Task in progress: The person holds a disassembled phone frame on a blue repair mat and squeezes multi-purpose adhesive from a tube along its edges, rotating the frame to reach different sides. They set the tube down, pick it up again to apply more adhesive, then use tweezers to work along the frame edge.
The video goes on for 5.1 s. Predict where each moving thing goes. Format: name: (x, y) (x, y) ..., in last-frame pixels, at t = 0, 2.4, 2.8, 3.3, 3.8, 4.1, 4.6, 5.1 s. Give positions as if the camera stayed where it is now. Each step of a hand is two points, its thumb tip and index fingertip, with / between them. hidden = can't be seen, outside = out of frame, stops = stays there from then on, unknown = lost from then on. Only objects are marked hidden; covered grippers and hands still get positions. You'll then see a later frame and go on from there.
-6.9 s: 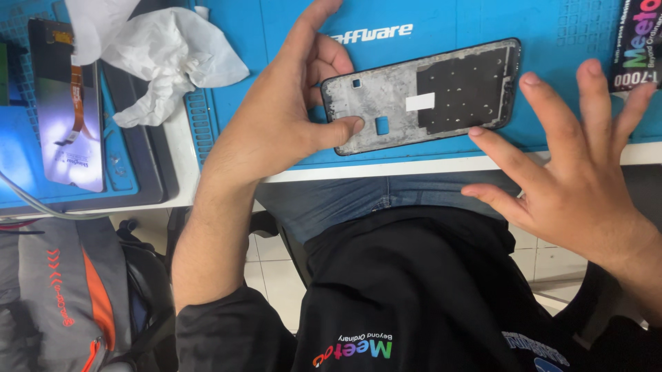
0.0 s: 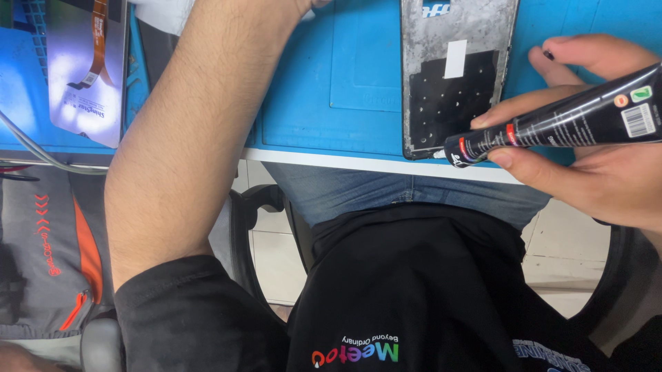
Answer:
disassembled phone frame: hidden (448, 45) (447, 40) (445, 43) (443, 44) (436, 44) (395, 144) (413, 153)
black adhesive tube: (564, 122) outside outside outside outside outside outside outside
right hand: (505, 145)/(542, 53) (412, 219)/(415, 163) (413, 218)/(416, 168) (431, 211)/(439, 167) (428, 208)/(438, 170) (488, 205)/(528, 164) outside outside

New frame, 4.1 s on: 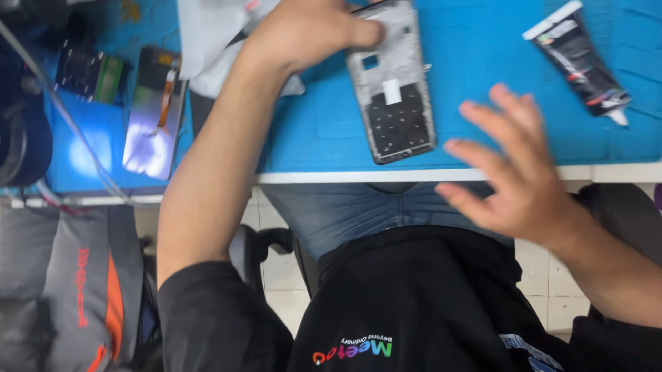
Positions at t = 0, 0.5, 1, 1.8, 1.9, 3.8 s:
disassembled phone frame: (391, 83) (368, 150) (383, 152) (395, 108) (399, 92) (399, 92)
black adhesive tube: (577, 64) (577, 64) (624, 54) (535, 124) (538, 109) (136, 151)
left hand: (375, 34)/(367, 14) (326, 142)/(287, 66) (334, 147)/(326, 60) (336, 102)/(290, 19) (352, 114)/(305, 24) (149, 213)/outside
right hand: (443, 184)/(457, 143) (572, 124)/(654, 37) (618, 97)/outside (565, 164)/(618, 78) (551, 154)/(606, 64) outside

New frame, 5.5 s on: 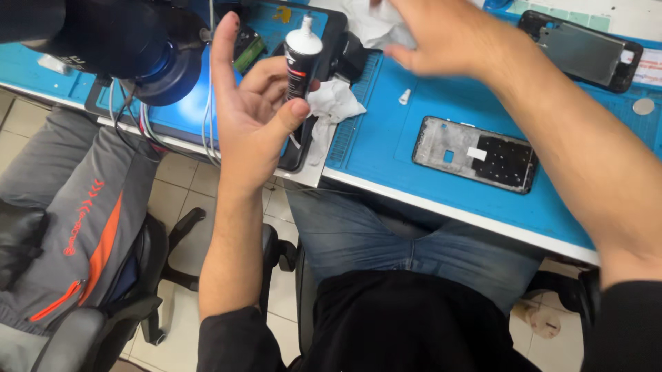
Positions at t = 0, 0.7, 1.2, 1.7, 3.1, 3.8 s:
black adhesive tube: (298, 74) (349, 124) (368, 147) (368, 144) (364, 136) (334, 138)
small white tube cap: (404, 97) (413, 34) (460, 78) (455, 83) (439, 86) (393, 101)
large white tissue sheet: (374, 23) (345, 14) stops
left hand: (308, 104)/(229, 25) (352, 157)/(283, 51) (362, 180)/(315, 61) (363, 174)/(317, 56) (354, 166)/(323, 58) (338, 162)/(279, 69)
right hand: (390, 74)/(363, 24) (401, 48)/outside (457, 66)/outside (454, 72)/outside (441, 74)/(457, 7) (393, 101)/(401, 93)

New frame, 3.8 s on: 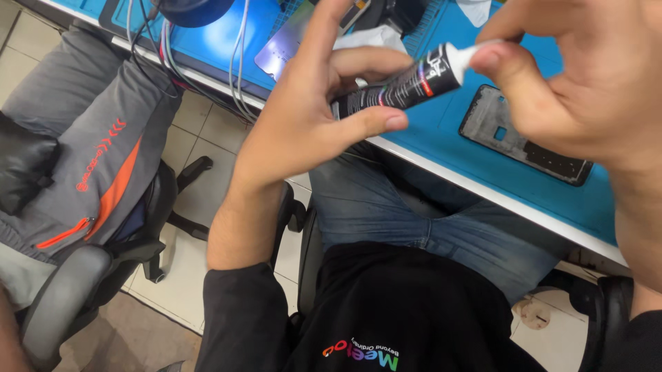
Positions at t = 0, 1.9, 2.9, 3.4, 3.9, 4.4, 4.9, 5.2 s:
black adhesive tube: (403, 88) (377, 76) stops
small white tube cap: (476, 54) (410, 34) stops
small crumpled white tissue: (372, 40) hidden hidden hidden outside (503, 100) (407, 212) (451, 194)
left hand: (397, 121)/outside (450, 93)/(471, 56) (350, 19)/outside (342, 5)/outside (357, 22)/outside (406, 136)/(450, 83) (315, 267)/(386, 186) (380, 212)/(434, 172)
right hand: (474, 54)/(486, 45) outside unknown

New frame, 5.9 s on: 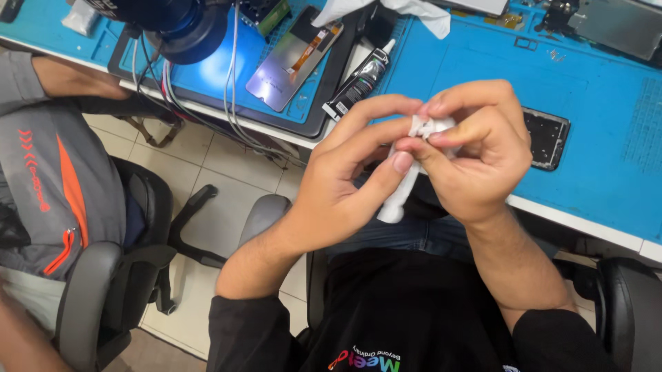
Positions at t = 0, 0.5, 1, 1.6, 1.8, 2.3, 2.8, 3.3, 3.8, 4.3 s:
black adhesive tube: (358, 83) (358, 83) (358, 83) (358, 83) (358, 83) (358, 83) (358, 83) (358, 83) (370, 84) (386, 67)
small white tube cap: (389, 46) (389, 46) (389, 46) (389, 46) (389, 46) (389, 46) (389, 46) (389, 46) (393, 46) (404, 33)
small crumpled white tissue: (416, 150) (376, 159) (373, 177) (380, 187) (400, 194) (386, 187) (378, 169) (293, 113) (358, 60) (364, 60)
left hand: (400, 159)/(414, 132) (371, 168)/(382, 146) (367, 175)/(375, 160) (378, 168)/(391, 155) (382, 180)/(386, 136) (381, 158)/(374, 152) (388, 184)/(384, 164) (285, 127)/(272, 123) (356, 69)/(354, 49) (335, 69)/(359, 35)
right hand: (401, 135)/(442, 136) (362, 162)/(395, 154) (362, 171)/(387, 161) (379, 167)/(388, 156) (385, 161)/(388, 152) (391, 185)/(386, 158) (377, 178)/(397, 179) (392, 133)/(375, 126) (347, 123)/(353, 91) (368, 127)/(364, 90)

